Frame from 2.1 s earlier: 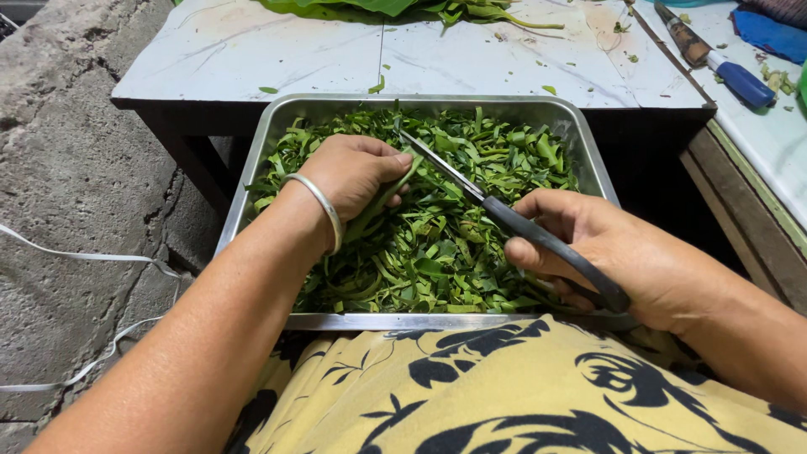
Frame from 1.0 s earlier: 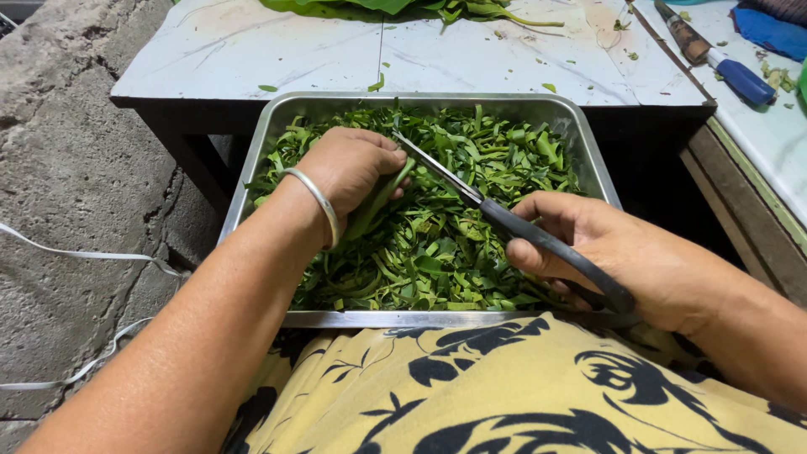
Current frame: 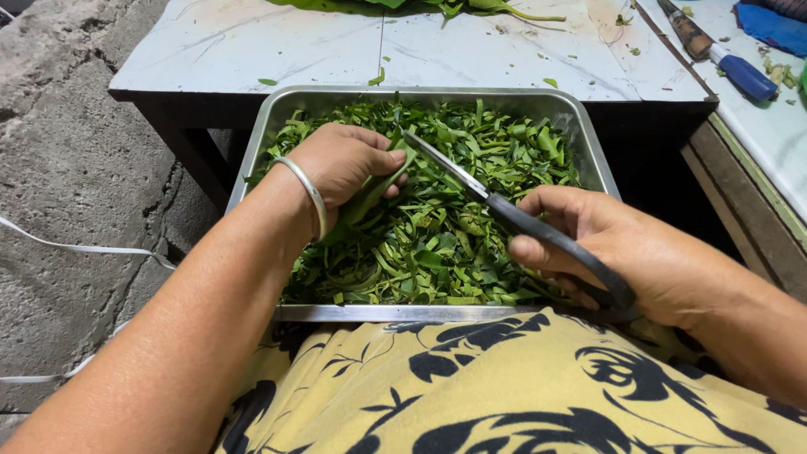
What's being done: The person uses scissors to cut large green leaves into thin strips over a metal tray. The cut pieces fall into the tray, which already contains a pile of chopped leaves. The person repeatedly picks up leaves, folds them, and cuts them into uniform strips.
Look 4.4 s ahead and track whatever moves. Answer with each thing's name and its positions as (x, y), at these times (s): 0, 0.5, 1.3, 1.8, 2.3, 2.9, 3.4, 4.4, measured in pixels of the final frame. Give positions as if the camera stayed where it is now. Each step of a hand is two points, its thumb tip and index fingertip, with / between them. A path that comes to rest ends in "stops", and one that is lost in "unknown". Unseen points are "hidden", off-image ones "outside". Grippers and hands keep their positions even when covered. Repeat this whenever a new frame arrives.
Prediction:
black-handled scissors: (499, 204) (493, 206) (498, 206) (497, 203) (501, 199) (498, 199) (495, 133) (492, 110)
folded green leaf: (382, 182) (380, 186) (376, 178) (379, 176) (380, 173) (381, 176) (437, 215) (416, 151)
left hand: (404, 152)/(406, 166) (407, 152)/(406, 164) (390, 148)/(395, 153) (392, 152)/(395, 156) (394, 148)/(395, 154) (401, 145)/(402, 156) (470, 191)/(465, 189) (413, 149)/(417, 157)
right hand: (509, 242)/(517, 240) (513, 246)/(513, 240) (521, 231)/(517, 242) (521, 232)/(514, 236) (522, 235)/(520, 241) (515, 235)/(521, 243) (483, 188)/(490, 184) (482, 145)/(490, 154)

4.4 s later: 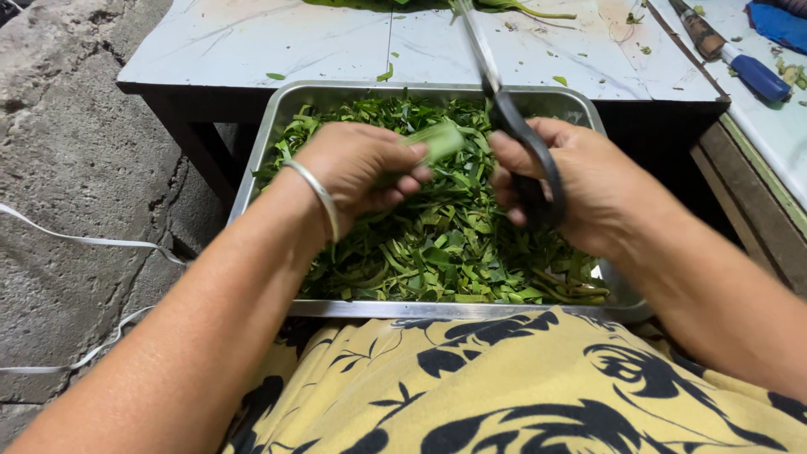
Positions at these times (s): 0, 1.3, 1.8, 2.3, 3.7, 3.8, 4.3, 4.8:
black-handled scissors: (504, 107) (502, 183) (499, 191) (504, 199) (501, 195) (505, 191) (501, 201) (499, 193)
folded green leaf: (426, 148) (397, 142) (390, 139) (389, 140) (394, 145) (393, 143) (399, 151) (397, 144)
left hand: (423, 146)/(428, 154) (397, 137)/(401, 145) (391, 138)/(395, 143) (394, 131)/(398, 141) (397, 140)/(404, 145) (396, 138)/(402, 143) (405, 144)/(410, 149) (407, 132)/(413, 139)
right hand: (494, 143)/(500, 152) (534, 197)/(535, 245) (524, 209)/(528, 254) (521, 236)/(534, 251) (515, 235)/(519, 243) (515, 230)/(525, 249) (509, 247)/(512, 242) (509, 226)/(525, 251)

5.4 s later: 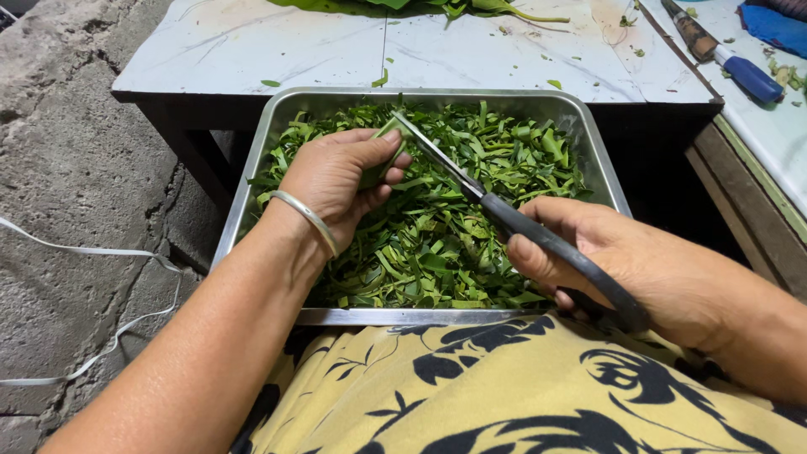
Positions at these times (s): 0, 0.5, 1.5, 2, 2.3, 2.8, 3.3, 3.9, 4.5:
folded green leaf: (385, 150) (391, 152) (398, 146) (396, 147) (397, 147) (397, 144) (393, 136) (397, 140) (410, 143)
left hand: (396, 132)/(402, 141) (401, 136)/(406, 141) (407, 145)/(401, 156) (408, 144)/(400, 154) (401, 145)/(401, 148) (411, 145)/(412, 149) (399, 137)/(398, 142) (393, 139)/(388, 139) (406, 139)/(410, 139)
right hand: (508, 239)/(520, 252) (505, 237)/(515, 251) (499, 246)/(511, 253) (507, 240)/(523, 260) (506, 251)/(518, 256) (508, 240)/(522, 262) (522, 240)/(536, 263) (520, 238)/(532, 264) (507, 238)/(516, 259)

